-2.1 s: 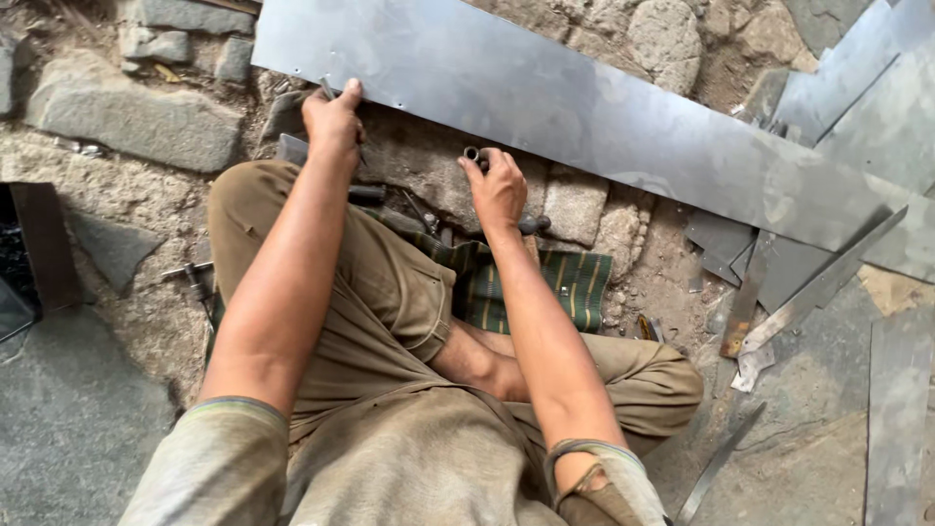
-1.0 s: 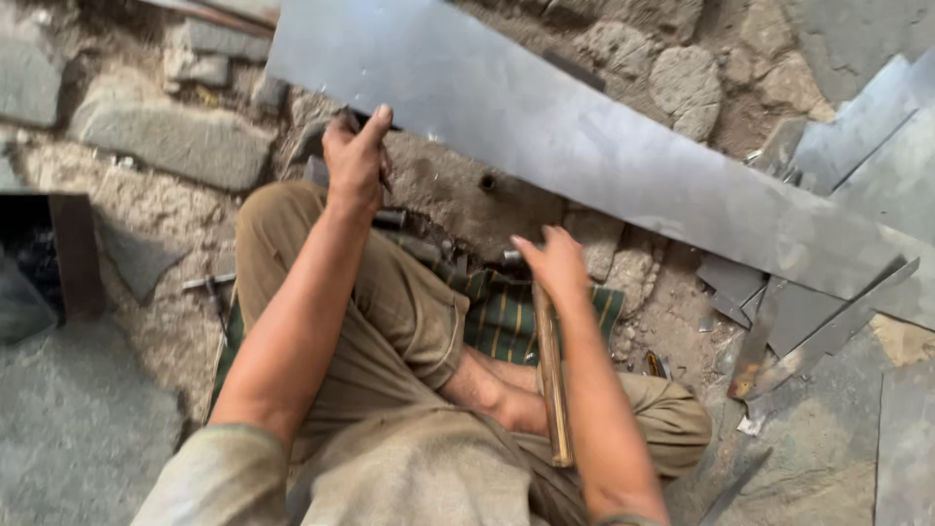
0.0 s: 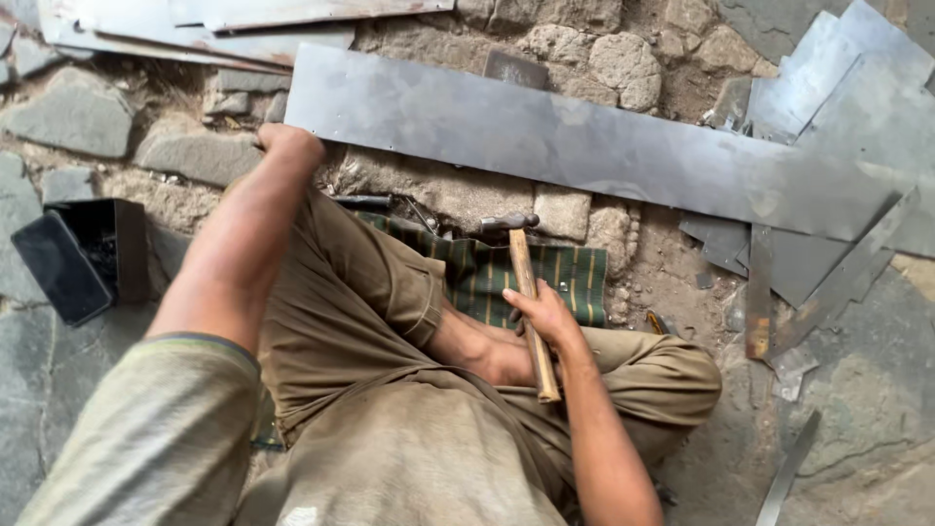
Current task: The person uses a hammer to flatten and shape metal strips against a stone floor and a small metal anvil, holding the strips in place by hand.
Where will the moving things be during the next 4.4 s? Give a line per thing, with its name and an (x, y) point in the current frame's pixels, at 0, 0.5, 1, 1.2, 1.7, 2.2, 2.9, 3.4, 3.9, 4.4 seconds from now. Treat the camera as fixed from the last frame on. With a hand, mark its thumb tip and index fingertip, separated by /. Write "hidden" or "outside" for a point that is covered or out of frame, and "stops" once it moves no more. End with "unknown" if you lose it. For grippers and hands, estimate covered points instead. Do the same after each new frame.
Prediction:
long wide metal sheet: (584, 143) (577, 125) stops
wooden-handled ball-peen hammer: (529, 300) (531, 289) (530, 285) (530, 285) (526, 317) (524, 305) (514, 294) (514, 294) (514, 294) (535, 281)
slim metal punch: (353, 124) (383, 127) (373, 133) (378, 124) hidden hidden (424, 194) (404, 202) (418, 166) (443, 101)
left hand: (313, 139)/(302, 136) (414, 134)/(409, 145) (399, 131)/(395, 137) (388, 135)/(384, 138) (263, 221)/(245, 215) (151, 182)/(133, 192) (425, 203)/(425, 188) (421, 209)/(418, 199) (416, 138)/(423, 139) (457, 113)/(446, 107)
right hand: (507, 294)/(518, 293) (511, 282)/(519, 281) (513, 279)/(521, 278) (511, 274)/(519, 274) (504, 299)/(515, 297) (517, 292)/(516, 293) (655, 224)/(709, 231) (709, 253)/(739, 247) (518, 254)/(561, 236) (528, 307)/(534, 291)

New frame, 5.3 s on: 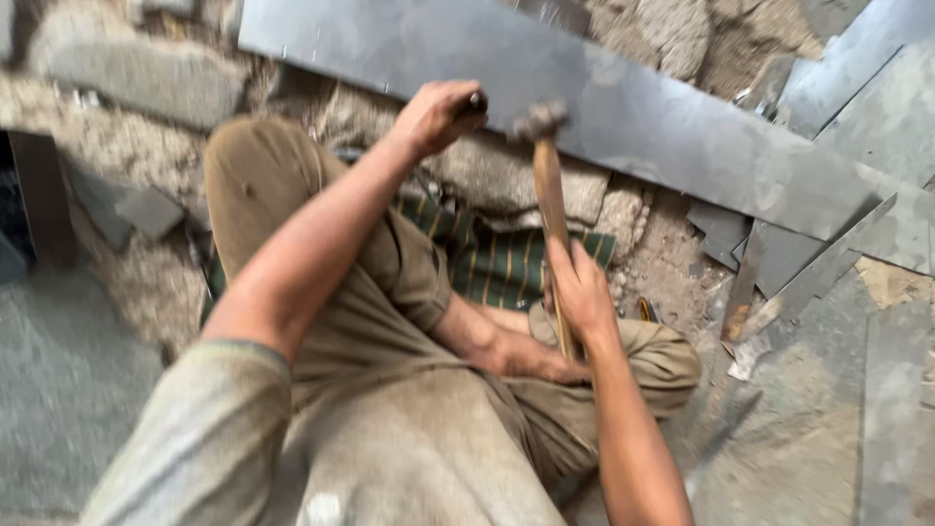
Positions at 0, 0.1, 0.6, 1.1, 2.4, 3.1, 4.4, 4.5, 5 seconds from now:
long wide metal sheet: (599, 107) (599, 107) (599, 107) (596, 107) (603, 60) (601, 49) (544, 98) stops
wooden-handled ball-peen hammer: (555, 234) (571, 247) (578, 190) (562, 239) (520, 308) (520, 308) (520, 308) (520, 308) (524, 318)
slim metal punch: (475, 102) (471, 76) (492, 101) (392, 103) (396, 3) outside (292, 62) (275, 65) (457, 78)
left hand: (490, 111)/(482, 102) (487, 94)/(476, 86) (496, 111)/(485, 105) (428, 98)/(412, 110) (433, 13)/(415, 14) outside/(435, 1) (320, 64)/(309, 73) (303, 62)/(300, 71) (476, 85)/(462, 80)
right hand: (558, 249)/(550, 269) (574, 264)/(561, 279) (560, 240)/(553, 233) (566, 262)/(547, 274) (533, 251)/(556, 248) (475, 95)/(538, 84) (576, 154)/(570, 156) (576, 158)/(569, 160) (513, 307)/(509, 308)

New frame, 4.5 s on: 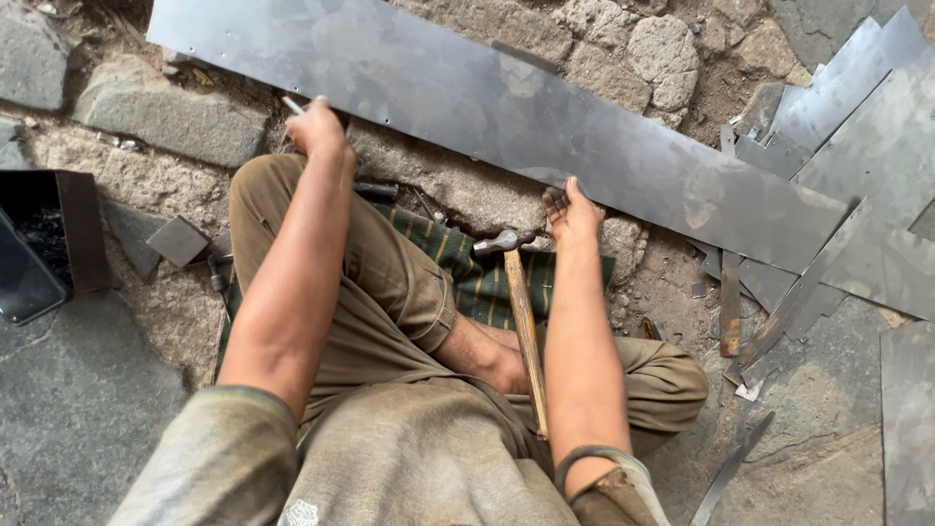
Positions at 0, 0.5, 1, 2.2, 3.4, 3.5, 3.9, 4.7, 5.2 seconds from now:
long wide metal sheet: (541, 126) (539, 124) (539, 124) (501, 77) (475, 110) (477, 104) (477, 104) (477, 104) (465, 96)
wooden-handled ball-peen hammer: (524, 324) (528, 333) (819, 407) (755, 325) (529, 305) (530, 305) (569, 309) (580, 244) (609, 246)
slim metal punch: (294, 107) (457, 112) (500, 141) (417, 104) (304, 114) (306, 111) (460, 117) (481, 126) (423, 143)
left hand: (318, 103)/(316, 111) (473, 117)/(461, 113) (507, 150)/(497, 144) (447, 105)/(440, 115) (328, 109)/(324, 116) (327, 109)/(326, 111) (479, 120)/(462, 116) (495, 139)/(491, 134) (455, 136)/(447, 145)
right hand: (571, 180)/(565, 182) (515, 321)/(512, 322) (716, 381)/(745, 338) (570, 235)/(570, 188) (544, 288)/(517, 315) (545, 287)/(516, 314) (577, 318)/(553, 337) (582, 272)/(568, 284) (598, 294)/(579, 291)

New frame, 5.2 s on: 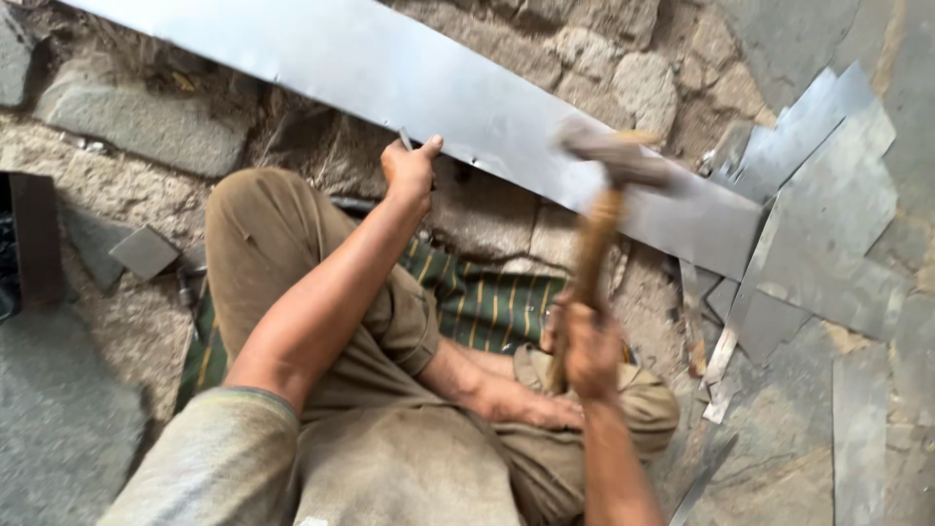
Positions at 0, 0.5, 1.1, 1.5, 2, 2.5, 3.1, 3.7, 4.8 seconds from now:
long wide metal sheet: (453, 96) (431, 68) (404, 77) (394, 82) (408, 90) (408, 90) (408, 90) (394, 66) (382, 60)
wooden-handled ball-peen hammer: (592, 256) (513, 226) (518, 309) (520, 310) (529, 319) (758, 323) (595, 273) (818, 408) (521, 203)
slim metal punch: (406, 142) (421, 128) (315, 109) (313, 120) (442, 118) (493, 154) (467, 119) (413, 137) (398, 120)
left hand: (440, 137)/(430, 145) (447, 132)/(426, 137) (340, 97)/(335, 109) (338, 113)/(327, 122) (461, 121)/(449, 119) (495, 163)/(489, 157) (479, 125)/(478, 117) (443, 129)/(432, 134) (425, 117)/(404, 119)
right hand: (583, 306)/(563, 302) (513, 255)/(514, 268) (530, 296)/(503, 321) (533, 297)/(505, 320) (544, 311)/(516, 334) (694, 378)/(675, 351) (592, 302)/(571, 312) (744, 424)/(710, 338) (522, 240)/(517, 253)

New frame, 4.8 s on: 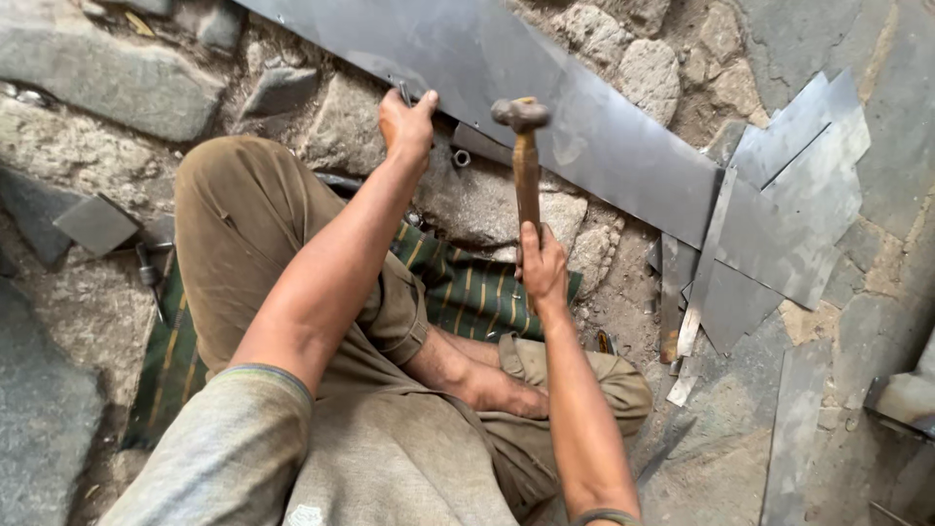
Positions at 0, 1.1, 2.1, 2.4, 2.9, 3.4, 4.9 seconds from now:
long wide metal sheet: (394, 29) (435, 38) (399, 43) (362, 31) (368, 43) (413, 58) (413, 58)
wooden-handled ball-peen hammer: (527, 190) (560, 198) (556, 319) (559, 319) (554, 322) (557, 334) (671, 279)
slim metal punch: (405, 95) (364, 68) (356, 95) (358, 101) (367, 107) (344, 118) (488, 118)
left hand: (434, 94)/(411, 94) (395, 72)/(375, 74) (383, 90)/(378, 96) (386, 96)/(381, 104) (397, 103)/(390, 110) (373, 118)/(367, 116) (498, 127)/(496, 124)
right hand: (528, 227)/(519, 239) (549, 239)/(540, 254) (555, 293)/(524, 320) (554, 294)/(523, 319) (551, 294)/(519, 318) (551, 302)/(519, 326) (621, 310)/(595, 314)

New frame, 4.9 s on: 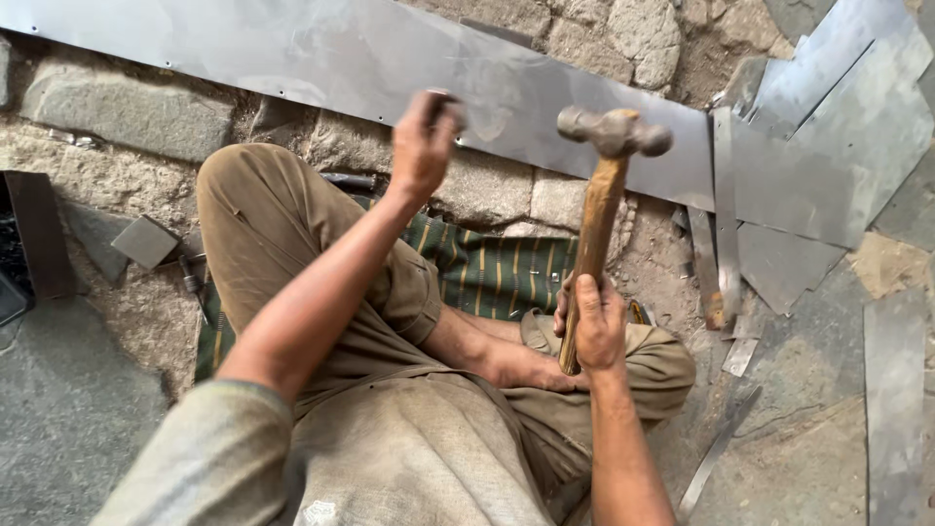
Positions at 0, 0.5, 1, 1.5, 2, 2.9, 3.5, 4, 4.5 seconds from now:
long wide metal sheet: (321, 44) (291, 31) (273, 31) (291, 35) (314, 43) (319, 26) (369, 31) (403, 45) (422, 40)
wooden-handled ball-peen hammer: (595, 234) (766, 323) (549, 186) (481, 187) (507, 180) (527, 195) (518, 310) stops
slim metal punch: (435, 107) (386, 126) (374, 116) (362, 106) (362, 101) (357, 93) (380, 101) hidden hidden
left hand: (446, 113)/(445, 111) (418, 126)/(409, 129) (395, 107)/(380, 109) (385, 102)/(371, 105) (386, 101)/(368, 103) (385, 96)/(367, 96) (404, 95)/(397, 99) (239, 59)/(251, 17) (252, 56)/(252, 28)
right hand: (585, 278)/(565, 285) (677, 366)/(664, 300) (543, 238)/(536, 241) (502, 226)/(507, 234) (520, 223)/(516, 237) (531, 230)/(539, 239) (569, 266)/(568, 259) (558, 176)/(549, 178) (641, 234)/(664, 231)

